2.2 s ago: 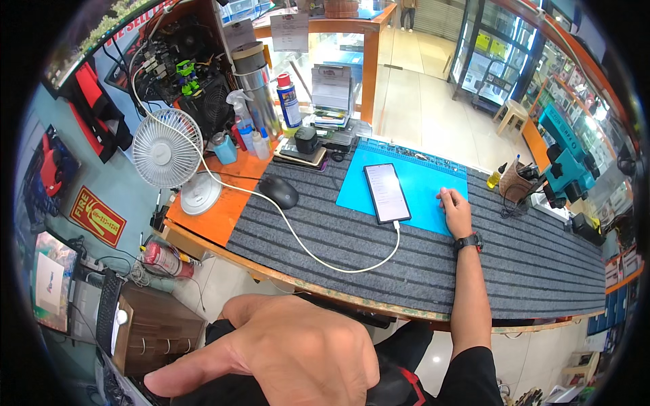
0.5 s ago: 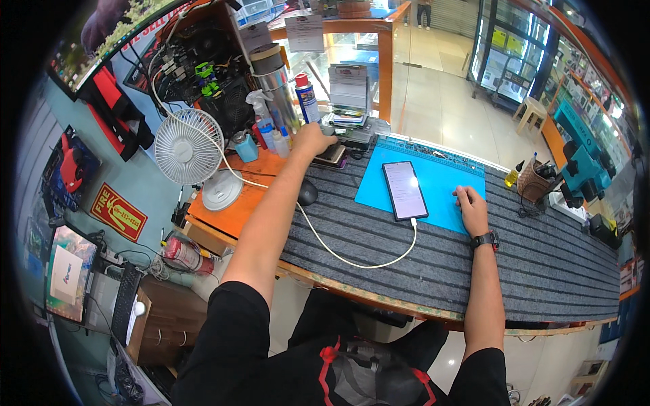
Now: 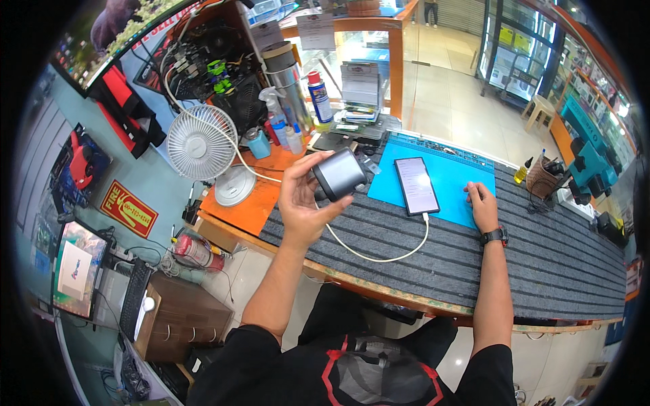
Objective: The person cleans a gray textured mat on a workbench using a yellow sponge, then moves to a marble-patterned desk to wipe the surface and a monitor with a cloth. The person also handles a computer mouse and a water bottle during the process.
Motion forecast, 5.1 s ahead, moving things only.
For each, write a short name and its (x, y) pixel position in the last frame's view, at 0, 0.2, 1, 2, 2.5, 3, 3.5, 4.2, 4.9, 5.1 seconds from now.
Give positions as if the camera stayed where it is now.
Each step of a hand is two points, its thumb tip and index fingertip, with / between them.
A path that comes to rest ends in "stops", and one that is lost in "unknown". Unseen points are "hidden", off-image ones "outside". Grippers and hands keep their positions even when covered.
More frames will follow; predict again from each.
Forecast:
dark gray retractable-cable charger: (339, 175) (321, 185) (295, 195) (288, 217) (290, 216) (293, 218) stops
small clear plastic piece: (371, 165) (371, 165) (371, 165) (372, 163) (341, 131) (329, 147) stops
left hand: (351, 199)/(317, 154) (337, 197)/(297, 192) (279, 199)/(299, 174) (311, 224)/(289, 203) (312, 223)/(292, 200) (317, 226)/(292, 204) (315, 227)/(291, 205) (313, 227)/(291, 205) (317, 225)/(289, 205) (319, 227)/(290, 205)
right hand: (470, 184)/(466, 192) (470, 184)/(466, 192) (471, 183)/(472, 185) (377, 165)/(384, 161) (338, 136)/(344, 130) (288, 223)/(295, 202) (307, 210)/(306, 205) (315, 200)/(310, 201) (294, 225)/(299, 205) (293, 225)/(302, 204)

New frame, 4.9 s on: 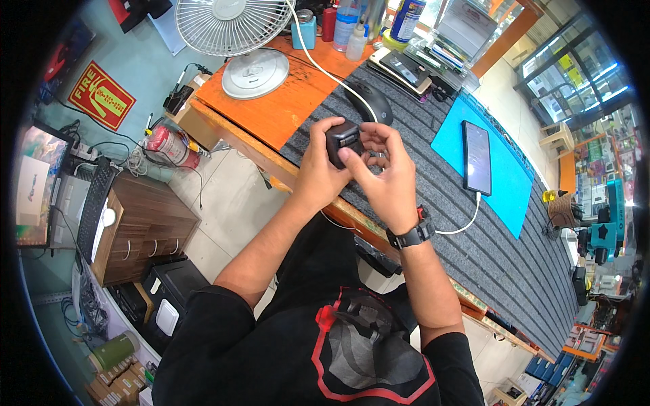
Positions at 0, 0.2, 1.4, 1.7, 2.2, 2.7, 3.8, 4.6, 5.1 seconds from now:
dark gray retractable-cable charger: (343, 143) (347, 145) (345, 144) (348, 145) (349, 144) (352, 146) (350, 147) (354, 155) (354, 155)
left hand: (365, 160)/(338, 121) (367, 163)/(340, 123) (367, 156)/(342, 121) (366, 157)/(344, 122) (368, 158)/(346, 122) (369, 160)/(350, 124) (367, 160)/(349, 126) stops
right hand: (347, 154)/(361, 130) (345, 154)/(364, 129) (553, 199)/(544, 195) (595, 243)/(589, 232) (609, 289)/(610, 276) (615, 306)/(612, 298) (611, 317)/(610, 308) (526, 222)/(521, 218) (397, 163)/(397, 160)

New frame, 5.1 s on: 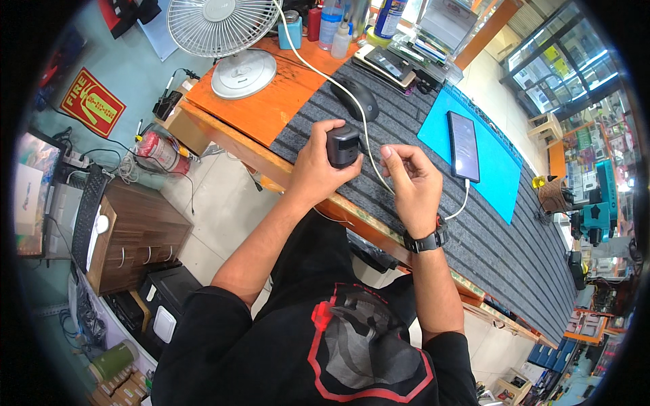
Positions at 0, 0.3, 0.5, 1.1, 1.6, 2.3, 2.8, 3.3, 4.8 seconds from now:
dark gray retractable-cable charger: (343, 146) (344, 147) (343, 146) (346, 161) (349, 166) (347, 153) (335, 154) (340, 157) (337, 140)
left hand: (362, 159)/(338, 123) (363, 161)/(339, 123) (363, 162)/(337, 123) (361, 183)/(349, 142) (362, 189)/(354, 145) (365, 166)/(342, 124) (361, 169)/(333, 126) (357, 169)/(338, 128) (356, 149)/(335, 116)
right hand: (386, 152)/(386, 149) (374, 163)/(371, 149) (361, 174)/(356, 153) (374, 171)/(363, 141) (374, 181)/(372, 166) (426, 196)/(434, 177) (394, 208)/(398, 186) (340, 209)/(337, 208) (578, 281)/(575, 277)

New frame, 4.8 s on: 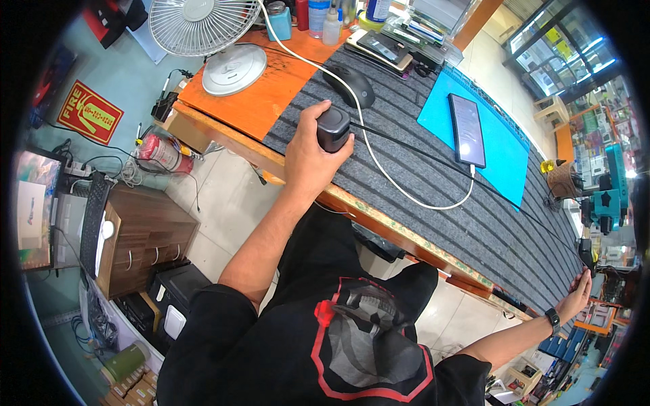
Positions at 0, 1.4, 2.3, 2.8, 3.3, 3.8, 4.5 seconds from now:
dark gray retractable-cable charger: (333, 129) (331, 128) (335, 137) (292, 111) (292, 109) (414, 207) (430, 219)
left hand: (352, 137)/(327, 104) (352, 138)/(326, 104) (357, 154)/(335, 112) (265, 95)/(306, 98) (270, 95)/(306, 95) (418, 229)/(426, 177) (420, 249)/(439, 217)
right hand: (589, 272)/(586, 267) (570, 269)/(565, 270) (413, 158)/(414, 148) (474, 207)/(474, 194) (484, 211)/(484, 199) (405, 233)/(430, 181) (459, 219)/(423, 200)

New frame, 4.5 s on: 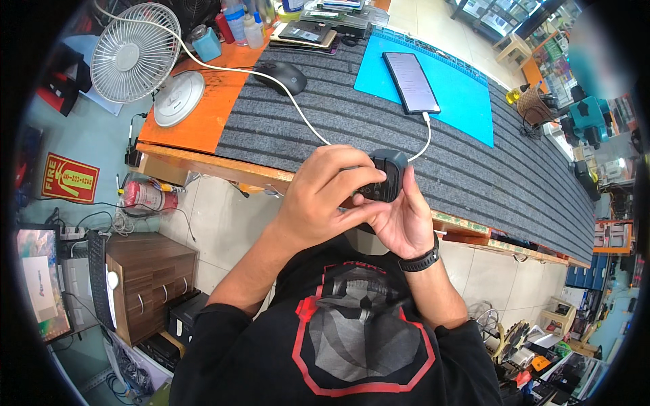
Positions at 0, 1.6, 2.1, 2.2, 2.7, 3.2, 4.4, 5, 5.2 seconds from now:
dark gray retractable-cable charger: (382, 176) (361, 179) (352, 194) (356, 190) (302, 132) (282, 5) (298, 21) stops
left hand: (379, 208)/(381, 168) (376, 214)/(369, 146) (345, 199)/(348, 158) (348, 201)/(353, 159) (291, 120)/(303, 105) (301, 11)/outside (485, 102)/(513, 97) (399, 189)/(412, 180) (375, 203)/(376, 205)
right hand: (419, 168)/(373, 160) (368, 214)/(394, 146) (348, 221)/(368, 166) (350, 216)/(372, 168) (415, 184)/(437, 147) (438, 178)/(449, 158) (447, 175)/(456, 157) (443, 173)/(449, 157) (444, 173)/(449, 158)

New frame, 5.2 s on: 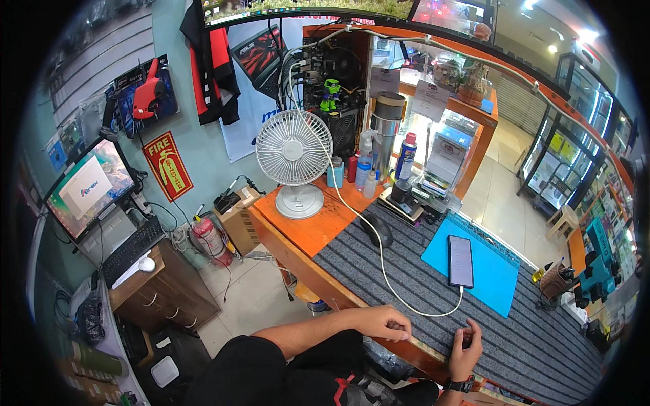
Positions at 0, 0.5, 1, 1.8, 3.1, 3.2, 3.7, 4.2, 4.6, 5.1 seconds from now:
left hand: (405, 336)/(405, 339) (407, 323)/(404, 326) (412, 322)/(410, 324) (391, 304)/(394, 310) (379, 306)/(377, 309) (379, 306)/(378, 309) (384, 311)/(382, 313) (456, 358)/(468, 347) (452, 352)/(462, 347) (453, 349)/(462, 344)
right hand: (461, 331)/(469, 321) (458, 329)/(463, 322) (457, 330)/(462, 323) outside outside outside outside (513, 326)/(515, 322) (512, 361)/(518, 354) (550, 373)/(552, 373)

